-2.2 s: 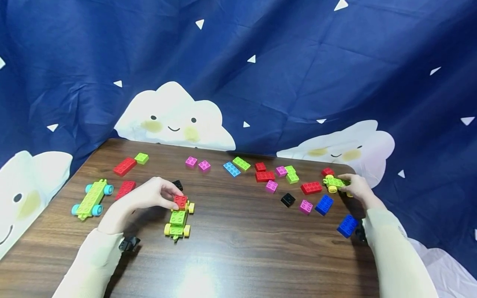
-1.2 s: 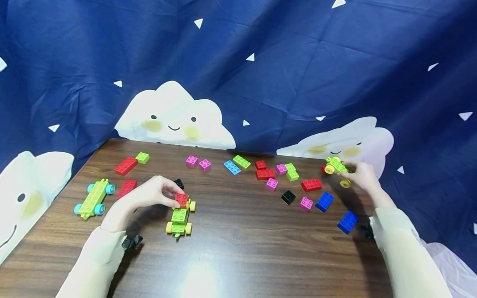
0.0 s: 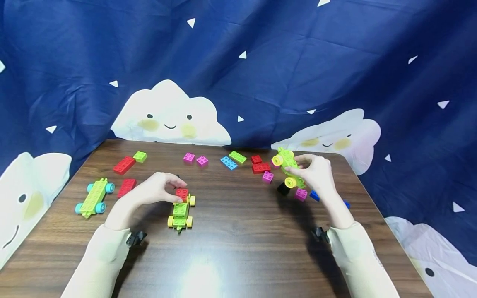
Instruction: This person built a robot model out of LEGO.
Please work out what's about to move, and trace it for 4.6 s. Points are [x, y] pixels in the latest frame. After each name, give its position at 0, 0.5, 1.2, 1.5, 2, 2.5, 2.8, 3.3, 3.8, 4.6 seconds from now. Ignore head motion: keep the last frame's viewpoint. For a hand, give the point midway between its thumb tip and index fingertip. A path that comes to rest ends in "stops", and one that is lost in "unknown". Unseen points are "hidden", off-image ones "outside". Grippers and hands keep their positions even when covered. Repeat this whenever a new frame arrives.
green LEGO car base with yellow wheels: [288, 166] [273, 179] [255, 197] [254, 200] [253, 204] [254, 206] stops
left hand: [190, 192] [220, 185] [254, 196] [254, 199] [254, 202] [252, 202] [250, 198] [249, 204] [248, 207] unknown
right hand: [296, 164] [279, 177] [260, 196] [259, 198] [258, 202] [260, 200] [268, 189] [265, 205] [263, 205] [261, 207]

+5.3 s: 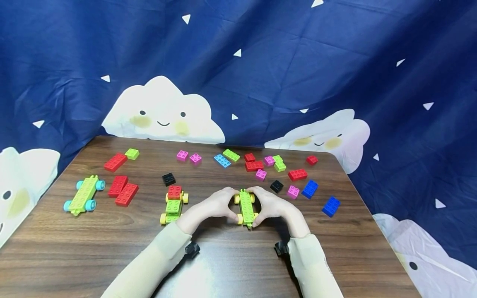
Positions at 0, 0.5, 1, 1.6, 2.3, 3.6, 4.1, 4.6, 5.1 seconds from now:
left hand: [244, 206] [246, 207] [246, 208] [246, 209] [245, 206] [244, 206] [244, 206] [246, 202] [249, 192]
right hand: [254, 207] [255, 209] [255, 209] [255, 208] [269, 167] [268, 176] [268, 175] [268, 172] [263, 178]

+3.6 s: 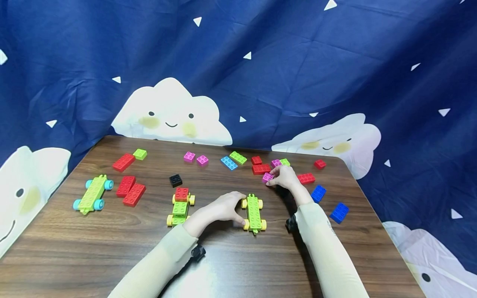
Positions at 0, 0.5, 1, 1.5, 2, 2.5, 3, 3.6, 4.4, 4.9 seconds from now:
small pink square brick: [268, 178] [268, 177] [269, 174] [264, 181] [261, 192] [258, 197] [256, 199] [256, 201] stops
left hand: [251, 209] [251, 209] [252, 205] [256, 195] [259, 192] [260, 196] [260, 199] [259, 200] stops
right hand: [274, 179] [275, 178] [275, 176] [271, 182] [266, 193] [264, 198] [261, 200] stops

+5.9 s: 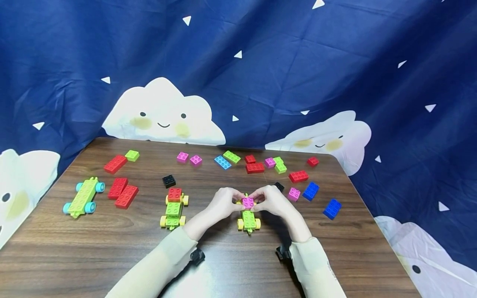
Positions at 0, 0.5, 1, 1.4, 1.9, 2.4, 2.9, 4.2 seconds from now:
left hand: [251, 203] [251, 203] [250, 204] [251, 203] [253, 191] [259, 160] [251, 146] [239, 155]

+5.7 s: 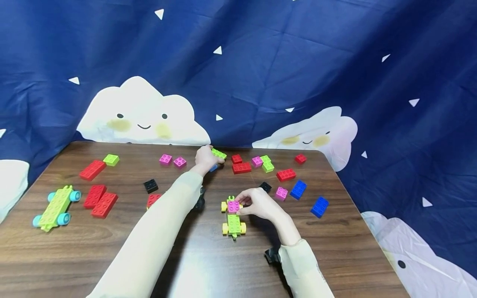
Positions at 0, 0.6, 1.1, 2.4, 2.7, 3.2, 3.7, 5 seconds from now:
long lime green brick: [218, 154] [221, 152] [230, 147] [234, 184] [232, 196] [233, 202] [235, 204] [235, 207]
left hand: [224, 154] [227, 150] [236, 145] [242, 182] [240, 194] [241, 200] [242, 202] [240, 205]
right hand: [241, 207] [241, 206] [241, 206] [252, 197] [249, 195] [244, 199] [244, 201] [245, 206]

